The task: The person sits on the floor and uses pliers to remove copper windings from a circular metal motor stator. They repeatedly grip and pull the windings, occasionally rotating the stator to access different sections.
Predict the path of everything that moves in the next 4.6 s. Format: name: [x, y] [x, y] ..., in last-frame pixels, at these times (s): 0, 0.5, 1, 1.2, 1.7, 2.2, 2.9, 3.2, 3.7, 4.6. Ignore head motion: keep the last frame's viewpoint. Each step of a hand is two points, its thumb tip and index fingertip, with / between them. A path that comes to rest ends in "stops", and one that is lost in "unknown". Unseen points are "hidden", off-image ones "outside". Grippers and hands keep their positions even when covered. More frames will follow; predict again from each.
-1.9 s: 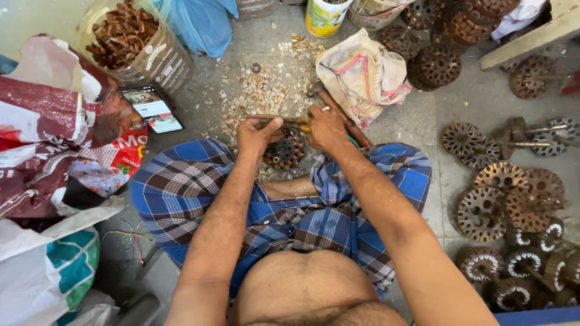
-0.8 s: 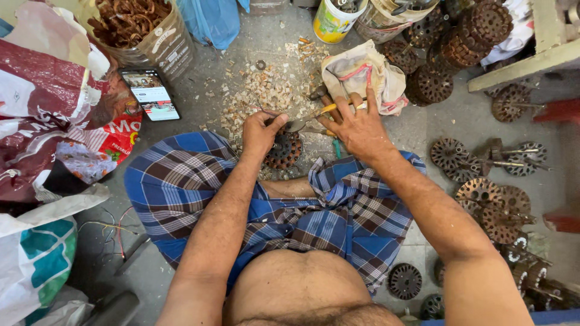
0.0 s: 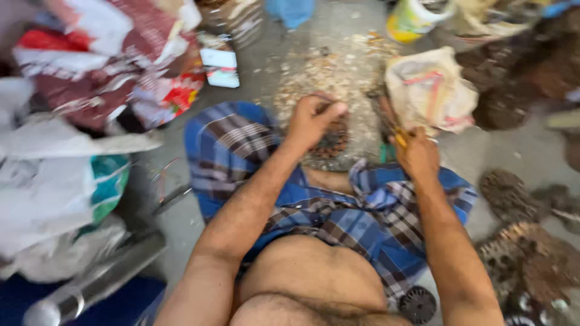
yellow-handled pliers: [398, 134] [394, 128] [392, 128] [393, 130] [383, 131] [396, 142] stops
thin wire piece: [321, 96] [132, 179] hidden hidden hidden hidden hidden hidden hidden hidden
left hand: [344, 105]/[342, 104] [142, 190]/[138, 186] [175, 175]/[135, 177] [167, 176]/[147, 175] [162, 169]/[152, 166] [342, 147]/[330, 133] [342, 145]/[336, 135] [346, 141]/[341, 119] [341, 137]/[329, 127] [337, 121]/[323, 132]
right hand: [391, 139]/[402, 136] [385, 140]/[402, 137] [384, 140]/[403, 137] [387, 143]/[400, 137] [384, 147]/[394, 134] [346, 141]/[349, 130] [355, 131]/[358, 125] [351, 128]/[351, 124] [368, 136]/[363, 133] [370, 129]/[361, 140]

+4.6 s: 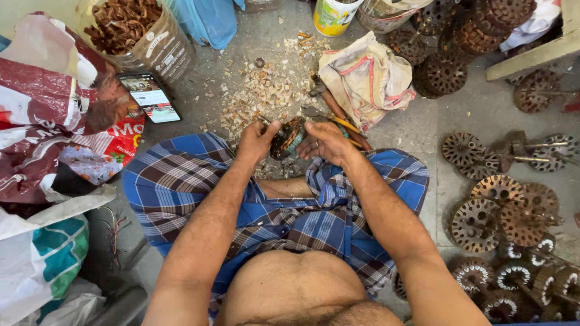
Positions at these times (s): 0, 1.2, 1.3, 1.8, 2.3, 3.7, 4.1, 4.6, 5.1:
round motor stator with copper windings: [288, 139] [288, 114] [288, 115] [292, 109] [295, 108] [285, 119] [291, 119] [294, 125] [290, 124]
yellow-handled pliers: [339, 124] [339, 124] [339, 124] [339, 124] [339, 124] [359, 120] [326, 159] [332, 162] [335, 161]
left hand: [278, 123]/[270, 137] [273, 113]/[267, 107] [276, 115]/[269, 110] [268, 108]/[273, 106] [276, 115]/[279, 110] [284, 117]/[277, 97] [292, 130]/[289, 108] [296, 136]/[295, 114] [294, 133]/[292, 112]
right hand: [308, 123]/[306, 135] [309, 123]/[309, 108] [308, 123]/[309, 108] [312, 119]/[307, 107] [314, 118]/[306, 111] [345, 120]/[342, 128] [319, 179]/[310, 154] [326, 177]/[316, 160] [322, 168]/[330, 181]

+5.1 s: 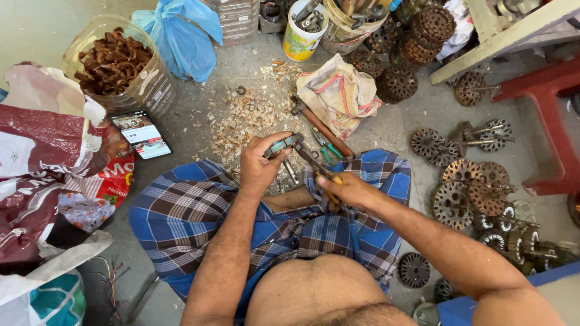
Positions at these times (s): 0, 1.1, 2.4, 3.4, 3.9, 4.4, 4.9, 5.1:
round motor stator with copper windings: [283, 146] [280, 146] [284, 146] [291, 150] [287, 145] [294, 151] stops
right hand: [318, 181]/[326, 192] [313, 186]/[303, 181] [322, 182]/[321, 191] [323, 186]/[325, 191] [324, 180]/[329, 189] [327, 189]/[316, 187] [324, 191]/[326, 183] [323, 190]/[331, 205]

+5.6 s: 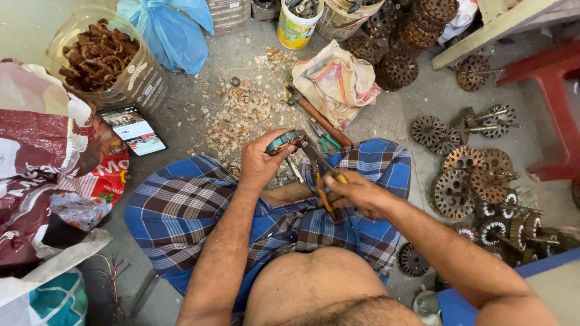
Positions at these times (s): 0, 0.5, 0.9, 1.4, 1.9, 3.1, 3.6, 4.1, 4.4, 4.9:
right hand: [325, 179]/[320, 187] [327, 184]/[318, 184] [322, 182]/[323, 191] [323, 180]/[329, 185] [329, 183]/[316, 182] [324, 180]/[327, 188] [328, 184]/[316, 184] [323, 184]/[325, 196] [320, 187]/[328, 201] [333, 183]/[318, 184]

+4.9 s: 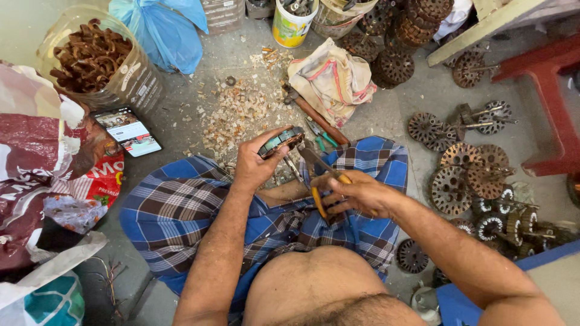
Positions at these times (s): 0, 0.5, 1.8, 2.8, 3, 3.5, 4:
right hand: [330, 182]/[315, 183] [331, 184]/[317, 183] [324, 189]/[312, 188] [310, 190]/[320, 202] [318, 183]/[327, 188] [324, 188]/[312, 186] [319, 183]/[321, 188]

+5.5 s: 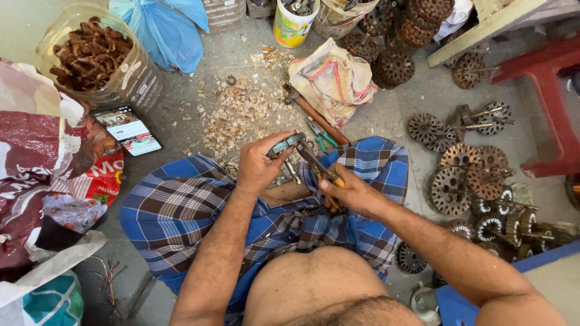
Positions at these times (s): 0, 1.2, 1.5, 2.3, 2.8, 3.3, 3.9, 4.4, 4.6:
round motor stator with copper windings: [285, 145] [286, 145] [285, 144] [282, 142] [258, 131] [239, 122] [238, 124] [244, 127] [245, 128]
yellow-handled pliers: [324, 173] [320, 174] [320, 174] [316, 169] [347, 228] stops
green-handled cutters: [321, 135] [321, 135] [321, 135] [321, 135] [321, 135] [308, 137] [298, 158] [295, 168] [297, 166]
left hand: [294, 151]/[293, 131] [290, 150]/[291, 131] [290, 150]/[291, 130] [285, 146]/[284, 130] [246, 134]/[238, 121] [222, 124]/[224, 111] [231, 130]/[224, 115] [235, 133]/[225, 119] [237, 131]/[228, 117]
right hand: [321, 183]/[324, 183] [320, 188]/[307, 178] [314, 188]/[316, 181] [318, 180]/[322, 174] [337, 203]/[340, 190] [314, 150]/[325, 139] [308, 163]/[301, 170] [302, 174]/[301, 179] [304, 173]/[305, 178]

